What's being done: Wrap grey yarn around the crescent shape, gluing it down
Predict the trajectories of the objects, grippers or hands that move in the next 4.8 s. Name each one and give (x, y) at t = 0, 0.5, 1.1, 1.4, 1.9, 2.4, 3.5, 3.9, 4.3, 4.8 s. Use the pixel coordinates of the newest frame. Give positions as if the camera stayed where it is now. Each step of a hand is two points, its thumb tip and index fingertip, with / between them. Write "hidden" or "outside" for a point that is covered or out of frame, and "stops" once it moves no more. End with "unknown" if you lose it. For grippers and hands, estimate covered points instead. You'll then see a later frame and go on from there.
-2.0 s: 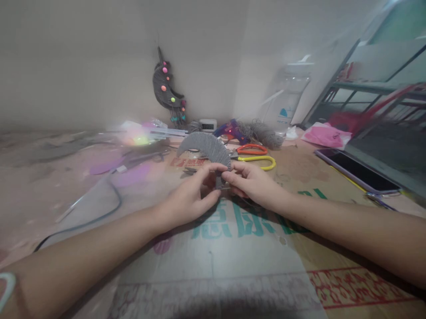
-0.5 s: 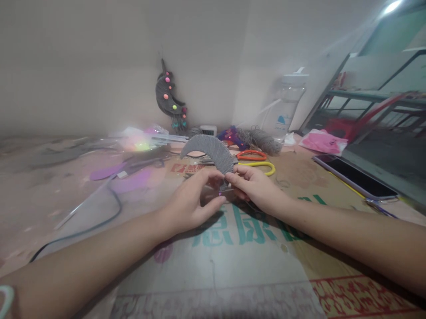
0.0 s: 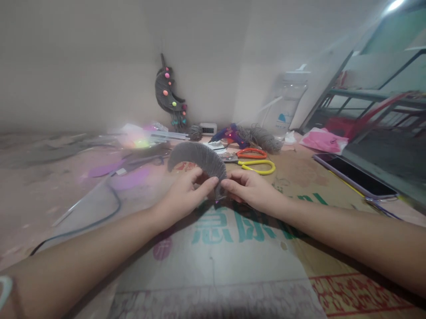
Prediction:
left hand: (219, 177)/(208, 189) (211, 169)/(201, 184) (212, 170)/(204, 185) (213, 172)/(206, 187) (210, 166)/(206, 183) (210, 167)/(206, 184) (212, 171)/(208, 186) (213, 171)/(208, 187) (215, 171)/(208, 186) (218, 175)/(210, 192)
right hand: (218, 183)/(227, 193) (217, 195)/(214, 190) (218, 192)/(219, 194) (218, 190)/(221, 196) (225, 176)/(229, 181) (223, 186)/(219, 189) (224, 180)/(225, 187) (226, 175)/(223, 185) (221, 183)/(222, 188) (217, 193)/(227, 198)

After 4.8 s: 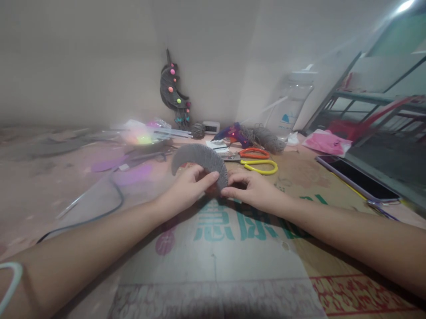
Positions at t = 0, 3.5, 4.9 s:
right hand: (219, 191)/(229, 197) (261, 226)/(253, 204) (225, 182)/(227, 189)

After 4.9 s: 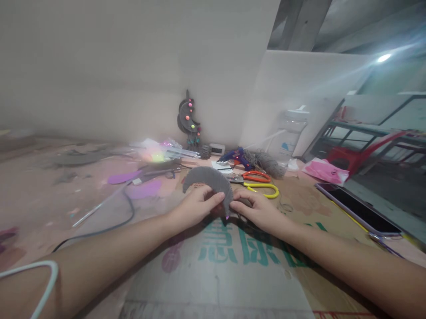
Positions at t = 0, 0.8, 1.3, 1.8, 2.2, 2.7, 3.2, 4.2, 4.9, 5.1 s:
grey yarn-wrapped crescent: (212, 179) (209, 177) (211, 178) (210, 177) (211, 178) (209, 177) (214, 176) (220, 174) (211, 173) (212, 174)
left hand: (226, 194)/(218, 207) (225, 194)/(216, 205) (226, 196)/(215, 207) (226, 196)/(215, 207) (226, 197)/(216, 209) (224, 195)/(216, 206) (228, 205)/(225, 212) (226, 196)/(220, 205) (223, 191)/(215, 201) (224, 192)/(216, 202)
right hand: (230, 203)/(231, 210) (227, 209)/(227, 212) (227, 209)/(228, 214) (227, 209)/(228, 215) (226, 211)/(230, 216) (228, 201)/(228, 210) (228, 204)/(231, 208) (232, 195)/(236, 199) (228, 203)/(229, 209) (229, 201)/(230, 209)

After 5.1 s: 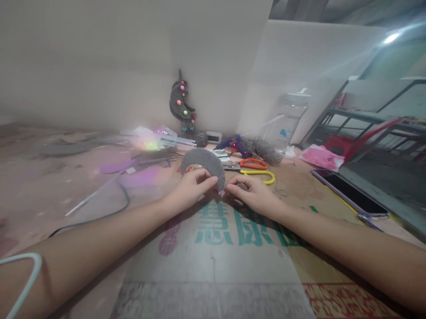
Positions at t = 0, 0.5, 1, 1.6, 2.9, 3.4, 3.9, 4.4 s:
grey yarn-wrapped crescent: (208, 160) (214, 166) (230, 172) (218, 163) (206, 157) (207, 157) (204, 157) (201, 158)
blue hot glue gun: (232, 144) (232, 144) (232, 144) (232, 144) (234, 142) (252, 136) (258, 173) (255, 186)
left hand: (220, 178)/(213, 188) (222, 188)/(224, 190) (218, 195)/(227, 190) (219, 175)/(213, 184) (214, 171)/(211, 174) (213, 171)/(210, 174) (211, 170)/(209, 174) (209, 168)/(208, 171)
right hand: (225, 187)/(227, 195) (227, 186)/(222, 184) (225, 191)/(229, 195) (231, 182)/(229, 188) (230, 149)/(233, 146) (243, 143)/(244, 143) (248, 182)/(249, 185) (245, 192)/(249, 194)

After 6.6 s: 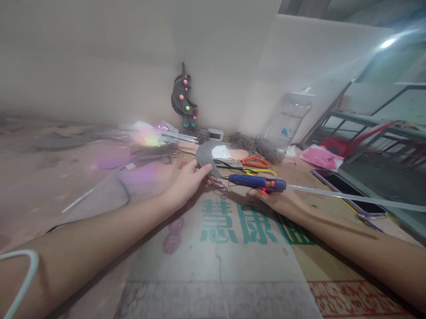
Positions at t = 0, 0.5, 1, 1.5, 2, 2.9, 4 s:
grey yarn-wrapped crescent: (204, 155) (205, 155) (204, 155) (206, 154) (205, 153) (207, 153) (210, 146)
blue hot glue gun: (258, 183) (258, 184) (258, 183) (260, 181) (269, 160) (240, 134) (238, 139)
left hand: (214, 166)/(212, 171) (213, 166)/(212, 171) (212, 166)/(210, 171) (214, 166)/(211, 172) (217, 164)/(210, 171) (221, 165)/(213, 170) (223, 169)/(215, 171)
right hand: (247, 189)/(253, 191) (248, 190)/(254, 191) (247, 188)/(254, 190) (247, 186)/(250, 188) (259, 166)/(253, 180) (238, 141)/(237, 143) (238, 170)/(232, 169)

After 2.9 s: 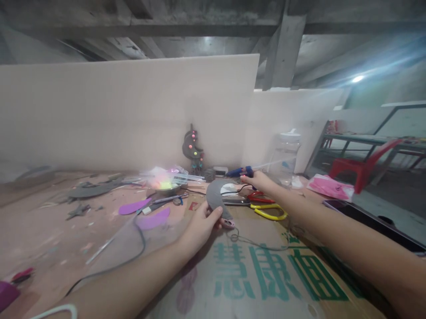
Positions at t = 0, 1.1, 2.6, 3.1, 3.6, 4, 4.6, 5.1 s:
grey yarn-wrapped crescent: (214, 194) (216, 188) (251, 190) (237, 193) (213, 195) (219, 198) (226, 200) (226, 194)
blue hot glue gun: (242, 173) (239, 182) stops
left hand: (227, 206)/(221, 210) (229, 209)/(222, 212) (220, 210)/(221, 211) (237, 231)/(236, 207) (218, 200)/(219, 202) (223, 204)/(223, 207) (228, 212)/(228, 211) (231, 214)/(229, 219)
right hand: (241, 178)/(242, 179) (244, 209)/(239, 208) (253, 191)/(247, 197) (243, 210)/(234, 205) (250, 198)/(243, 197) (241, 210)/(237, 215) (237, 223)/(237, 227) (244, 206)/(236, 211)

